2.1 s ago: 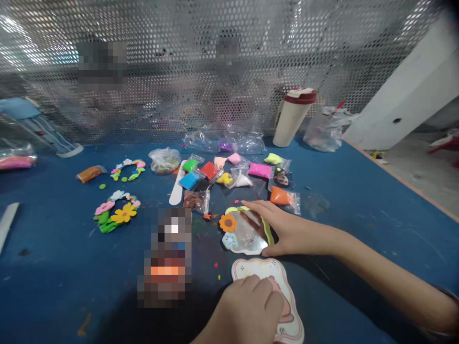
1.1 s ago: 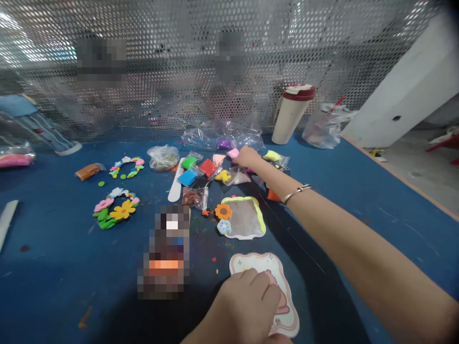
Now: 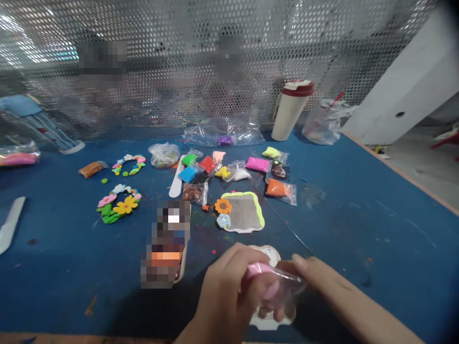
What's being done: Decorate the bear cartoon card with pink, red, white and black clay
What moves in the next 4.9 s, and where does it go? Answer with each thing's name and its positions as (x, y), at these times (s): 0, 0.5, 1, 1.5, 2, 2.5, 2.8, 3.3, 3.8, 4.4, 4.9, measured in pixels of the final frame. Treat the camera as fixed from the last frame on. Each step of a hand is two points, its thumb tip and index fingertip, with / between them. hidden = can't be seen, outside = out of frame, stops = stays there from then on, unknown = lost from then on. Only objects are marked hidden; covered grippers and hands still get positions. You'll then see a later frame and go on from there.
bag of light pink clay: (267, 280) (259, 277) (276, 272) (279, 268) (267, 267) (265, 277) (263, 278) (262, 277) (260, 285) (262, 284) (232, 292)
left hand: (265, 271)/(271, 271) (268, 279)/(261, 263) (309, 321)/(275, 298) (263, 276)/(267, 297) (293, 299)/(260, 245) (240, 272)/(254, 273) (242, 270)/(256, 259) (240, 270)/(252, 234) (250, 273)/(262, 237) (238, 278)/(251, 283) (244, 284)/(258, 282)
right hand: (291, 265)/(276, 289) (274, 280)/(273, 303) (269, 273)/(288, 297) (272, 275)/(284, 303) (282, 264)/(277, 259) (286, 276)/(272, 278) (270, 281)/(266, 289) (266, 284)/(266, 289) (266, 287)/(256, 289) (263, 281)/(257, 281) (267, 282)/(257, 296)

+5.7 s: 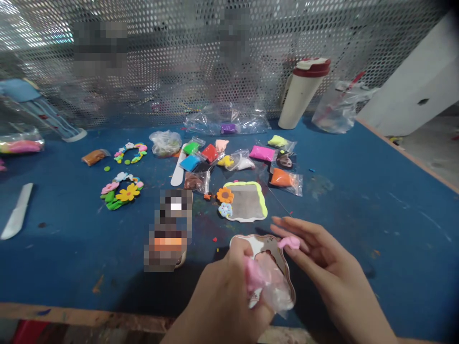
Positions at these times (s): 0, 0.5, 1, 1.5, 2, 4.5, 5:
bag of light pink clay: (263, 280) (258, 271) (256, 268) (225, 247) (234, 251) (284, 297) (287, 313)
piece of light pink clay: (289, 243) (297, 241) (316, 248) (294, 241) (302, 253) hidden (259, 255)
left hand: (258, 292)/(255, 271) (254, 278)/(245, 280) (250, 275)/(245, 277) (235, 247)/(225, 260) (237, 254)/(229, 264) (275, 303)/(278, 303) (298, 332)/(291, 334)
right hand: (287, 241)/(282, 222) (292, 241)/(289, 230) (310, 250)/(316, 247) (288, 243)/(290, 225) (292, 245)/(286, 254) (311, 305)/(316, 335) (298, 299)/(301, 317)

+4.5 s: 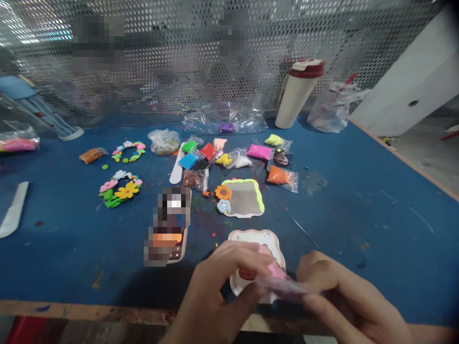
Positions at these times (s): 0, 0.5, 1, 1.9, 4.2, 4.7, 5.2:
bag of light pink clay: (280, 283) (283, 297) (284, 304) (272, 304) (304, 188) (235, 143) (235, 143)
bag of magenta clay: (260, 151) (260, 151) (260, 151) (260, 151) (260, 151) (259, 150) (266, 191)
left hand: (272, 289)/(274, 289) (293, 313)/(286, 316) (284, 297)/(282, 300) (266, 263)/(265, 284) unknown
right hand: (305, 288)/(309, 316) (293, 284)/(296, 301) (288, 278)/(294, 297) (270, 262)/(273, 279) (299, 167)/(297, 172) (249, 142)/(249, 137) (269, 196)/(264, 193)

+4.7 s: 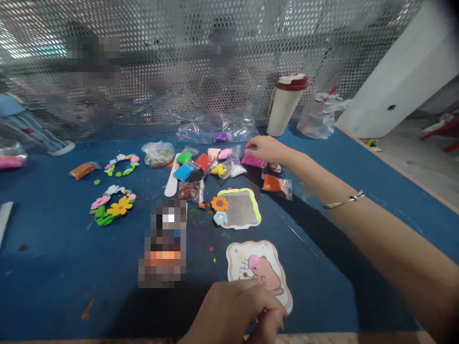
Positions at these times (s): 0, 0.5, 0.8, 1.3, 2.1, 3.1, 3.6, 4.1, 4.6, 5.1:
bag of magenta clay: (252, 160) (262, 203) (263, 256) (266, 253) (261, 271) (266, 274) (271, 308) (280, 301) (265, 287) (263, 284)
left hand: (266, 314)/(284, 324) (263, 277)/(249, 241) (260, 263)/(251, 234) (311, 300)/(278, 297) (237, 278)/(251, 306) (280, 285)/(262, 242) (273, 303)/(283, 288) (264, 286)/(271, 257) (274, 291)/(263, 242) (263, 287)/(258, 240)
right hand: (242, 152)/(242, 147) (265, 209)/(259, 206) (278, 256)/(286, 284) (270, 265)/(285, 294) (286, 281)/(309, 331) (278, 269)/(271, 279) unknown

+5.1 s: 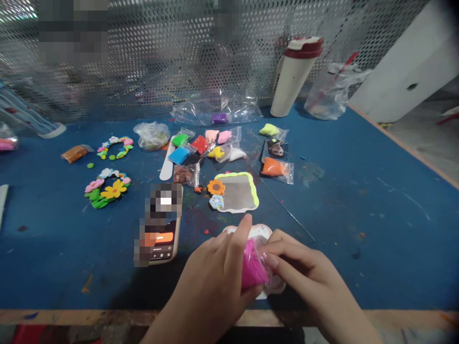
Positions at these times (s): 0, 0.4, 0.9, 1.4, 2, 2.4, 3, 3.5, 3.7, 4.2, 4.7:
bag of magenta clay: (255, 266) (236, 257) (224, 254) (231, 261) (247, 269) (254, 281) (268, 288) (272, 289) (270, 282) (287, 193) (255, 147)
left hand: (255, 268)/(252, 223) (240, 263)/(234, 216) (237, 259)/(224, 219) (240, 264)/(232, 236) (255, 265)/(254, 253) (252, 246)/(253, 258) (254, 250)/(264, 265) (260, 257)/(272, 272) (265, 256)/(275, 262) (233, 236)/(246, 229) (248, 246)/(255, 254)
right hand: (264, 252)/(256, 273) (277, 240)/(272, 236) (255, 243)/(247, 247) (273, 248)/(261, 245) (261, 267)/(271, 292) (271, 255)/(276, 275) (281, 256)/(279, 272) (285, 266)/(276, 277) (284, 265)/(275, 276) (298, 173)/(296, 185) (276, 155)/(274, 150)

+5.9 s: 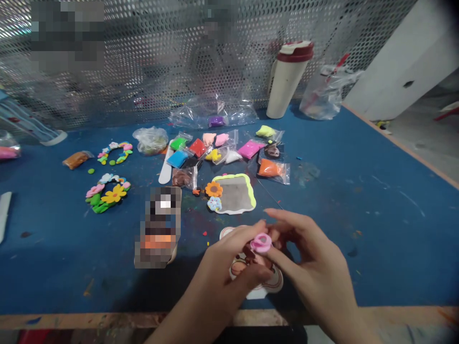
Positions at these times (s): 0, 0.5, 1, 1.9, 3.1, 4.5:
piece of light pink clay: (261, 243) (266, 237) (258, 239) (264, 230) (261, 245) (263, 258)
left hand: (265, 254)/(269, 224) (256, 238)/(271, 255) (266, 256)/(256, 219) (255, 238)/(260, 248) (259, 238)/(273, 252) (271, 258)/(279, 282)
right hand: (267, 240)/(267, 215) (273, 231)/(264, 240) (263, 244)/(266, 252) (285, 223)/(285, 219) (262, 250)/(265, 258) (270, 238)/(263, 246)

